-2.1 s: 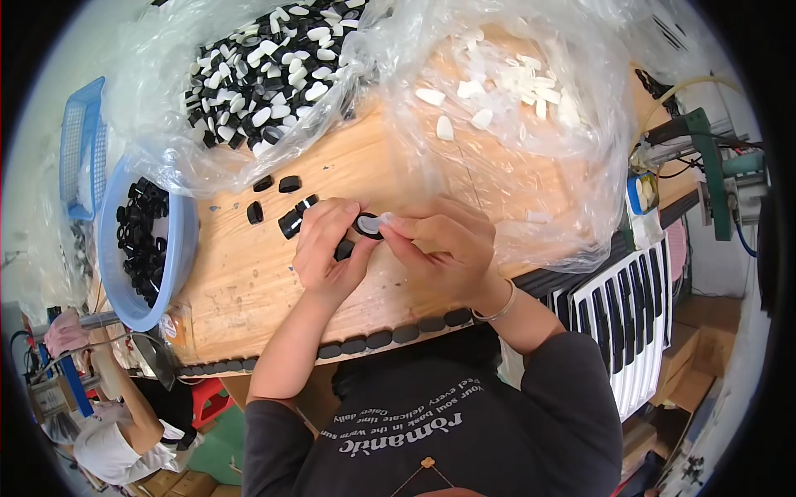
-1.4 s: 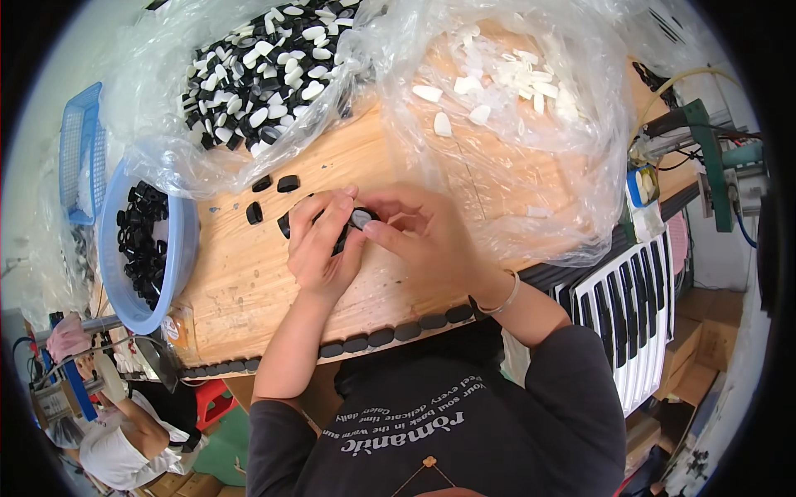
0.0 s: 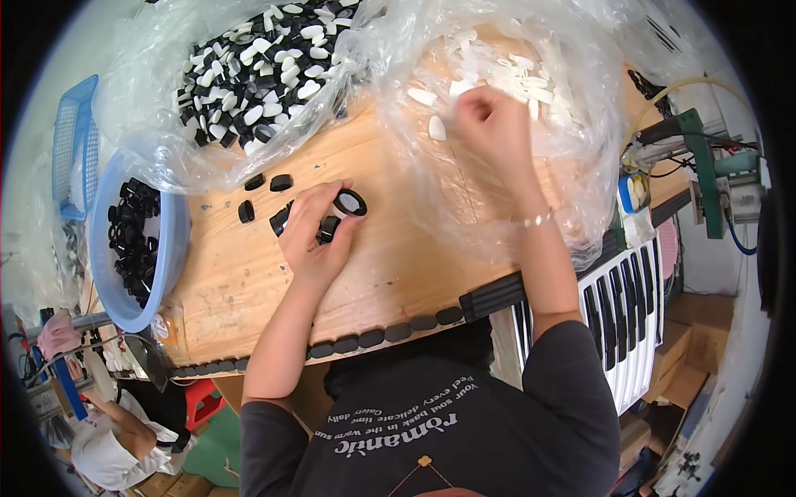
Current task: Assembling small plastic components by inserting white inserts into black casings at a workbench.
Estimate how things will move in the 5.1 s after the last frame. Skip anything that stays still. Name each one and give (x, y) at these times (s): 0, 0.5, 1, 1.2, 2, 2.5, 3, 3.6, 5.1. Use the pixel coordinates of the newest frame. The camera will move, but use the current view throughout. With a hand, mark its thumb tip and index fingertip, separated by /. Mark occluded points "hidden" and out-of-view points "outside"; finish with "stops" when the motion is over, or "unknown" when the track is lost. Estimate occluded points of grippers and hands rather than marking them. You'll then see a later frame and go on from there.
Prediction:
black oval casing: (351, 203) (358, 208) (373, 230) (369, 218) (337, 130) hidden hidden hidden hidden
black oval casing: hidden hidden hidden hidden hidden hidden (339, 190) (347, 199) (357, 205)
white plastic insert: (350, 203) hidden hidden hidden (318, 141) hidden hidden hidden hidden
white plastic insert: hidden hidden hidden hidden hidden hidden (417, 126) (366, 201) (358, 204)
left hand: (354, 213)/(340, 182) (367, 217)/(355, 189) (375, 233)/(370, 206) (368, 227)/(367, 196) (307, 184)/(316, 182) (315, 198)/(304, 196) (340, 200)/(328, 180) (351, 208)/(345, 189) (341, 209)/(347, 196)
right hand: (460, 115)/(459, 112) (376, 202)/(378, 200) (372, 225)/(385, 214) (370, 222)/(379, 211) (343, 131)/(349, 112) (459, 90)/(464, 84) (418, 136)/(415, 125) (367, 207)/(356, 197) (356, 218)/(357, 187)

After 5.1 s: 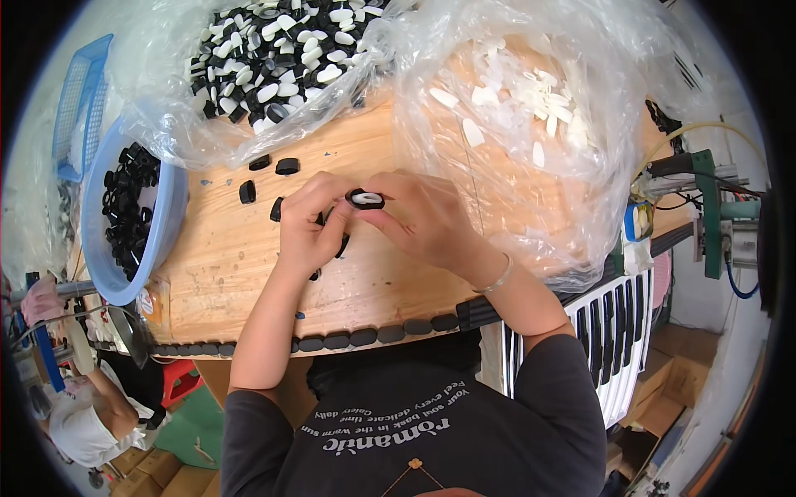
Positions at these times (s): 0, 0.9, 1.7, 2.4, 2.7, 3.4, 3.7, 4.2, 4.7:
left hand: (347, 202)/(355, 189) (348, 202)/(352, 193) (364, 189)/(357, 165) (366, 195)/(351, 165) (366, 199)/(356, 170) (373, 202)/(370, 168) (354, 192)/(354, 185) (358, 194)/(359, 188) (352, 200)/(353, 191)
right hand: (364, 214)/(369, 182) (378, 193)/(375, 184) (380, 189)/(379, 185) (379, 189)/(372, 181) (382, 184)/(378, 181) (384, 193)/(368, 174) (381, 195)/(359, 179) (377, 198)/(357, 177) (369, 214)/(362, 187)

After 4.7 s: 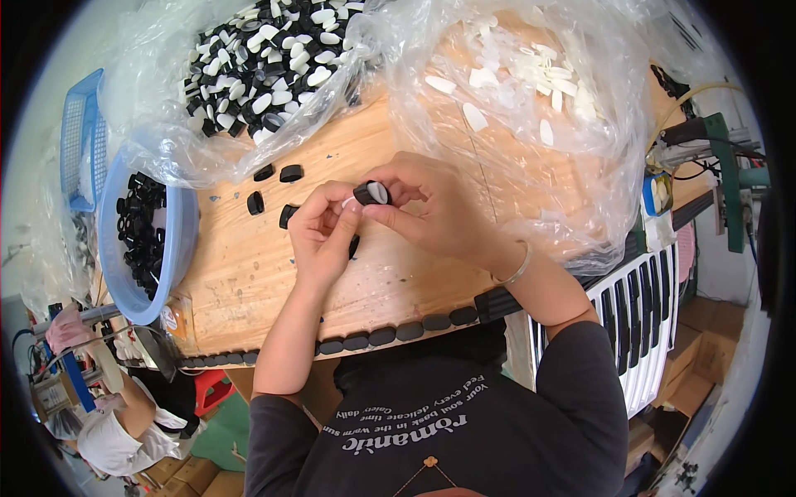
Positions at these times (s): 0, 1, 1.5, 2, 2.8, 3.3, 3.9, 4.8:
white plastic insert: (368, 195) (372, 195) (367, 195) (367, 191) (358, 197) (352, 213) (363, 192) (363, 197)
left hand: (355, 202)/(356, 192) (358, 204)/(355, 189) (355, 209)/(365, 196) (358, 203)/(354, 191) (356, 199)/(352, 195) (356, 212)/(351, 214) (363, 202)/(352, 173) (367, 211)/(348, 174)
right hand: (373, 214)/(363, 188) (385, 189)/(379, 180) (386, 196)/(385, 191) (392, 197)/(378, 191) (378, 202)/(371, 189) (380, 210)/(373, 197) (374, 209)/(369, 197) (545, 201)/(546, 190)

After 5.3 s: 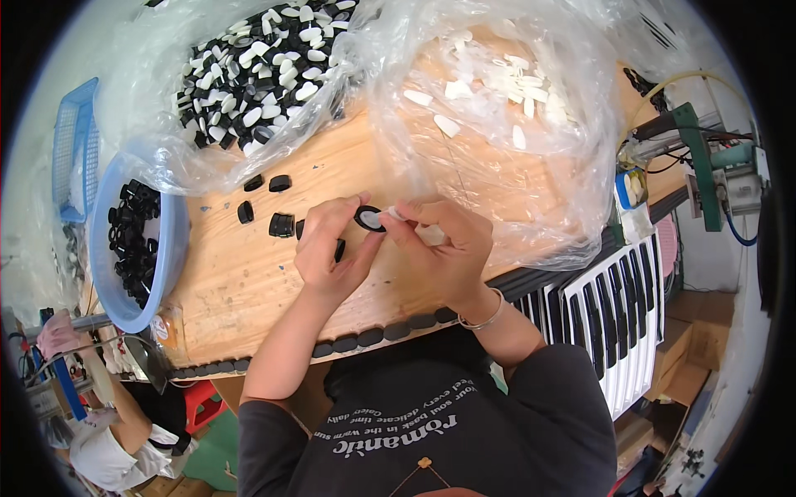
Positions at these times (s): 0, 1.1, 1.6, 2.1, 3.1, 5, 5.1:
black oval casing: (369, 219) (365, 229) (347, 202) (354, 202) (358, 200) hidden hidden
white plastic insert: (369, 219) hidden (345, 202) (352, 202) (344, 218) hidden hidden
translucent plastic insert: hidden hidden hidden (439, 125) (347, 215) hidden hidden
left hand: (380, 226)/(359, 198) (367, 226)/(358, 203) (352, 210)/(341, 186) (354, 212)/(342, 184) (361, 215)/(352, 186) (349, 214)/(342, 196) (349, 213)/(343, 196)
right hand: (390, 220)/(400, 208) (365, 228)/(359, 216) (423, 141)/(422, 142) (443, 128)/(444, 127) (364, 198)/(359, 186) (364, 214)/(354, 205) (364, 213)/(353, 203)

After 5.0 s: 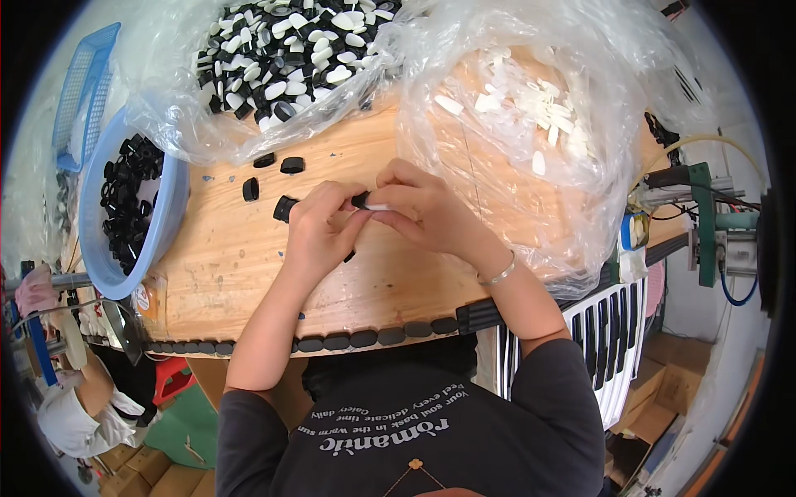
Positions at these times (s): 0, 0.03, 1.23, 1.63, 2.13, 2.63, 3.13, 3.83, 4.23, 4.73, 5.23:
black oval casing: (361, 200) (361, 199) (371, 189) (368, 197) (365, 199) (361, 193) (360, 211) (376, 209) (379, 217) (379, 229) (346, 199)
white plastic insert: (377, 207) (378, 205) (375, 189) (372, 196) (365, 196) (362, 203) (359, 211) (376, 209) (382, 216) (363, 207) (346, 199)
left hand: (362, 210)/(360, 191) (362, 210)/(361, 191) (354, 198)/(357, 192) (351, 204)/(354, 197) (344, 207)/(352, 196) (360, 202)/(355, 175) (366, 214)/(347, 177) (371, 219)/(373, 187) (375, 230)/(383, 198) (381, 234)/(384, 204) (351, 212)/(338, 179)
right hand: (379, 213)/(371, 202) (379, 212)/(371, 201) (375, 204)/(389, 188) (375, 212)/(379, 199) (376, 215)/(373, 202) (366, 212)/(364, 200) (546, 245)/(549, 245) (421, 217)/(421, 211) (389, 223)/(388, 199) (376, 230)/(371, 215) (434, 151)/(426, 141)

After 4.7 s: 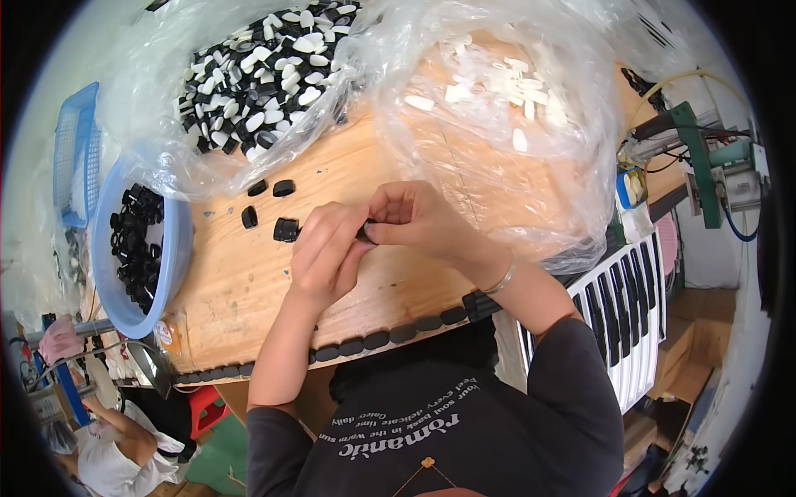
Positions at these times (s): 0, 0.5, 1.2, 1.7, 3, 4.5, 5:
black oval casing: (367, 232) (335, 210) (351, 208) (368, 226) (366, 180) hidden hidden
white plastic insert: (350, 215) (335, 210) (351, 208) hidden (349, 195) hidden hidden
white plastic insert: hidden hidden hidden hidden hidden (360, 194) (375, 201)
translucent plastic insert: hidden hidden hidden (375, 221) (351, 193) hidden hidden
left hand: (371, 236)/(366, 208) (343, 222)/(323, 193) (351, 221)/(339, 189) (371, 236)/(363, 203) (322, 206)/(311, 178) (338, 220)/(337, 196) (350, 216)/(344, 199)
right hand: (365, 234)/(359, 220) (409, 150)/(400, 141) (414, 147)/(414, 148) (377, 218)/(381, 212) (361, 188)/(362, 183) (378, 197)/(363, 183) (369, 221)/(354, 211)

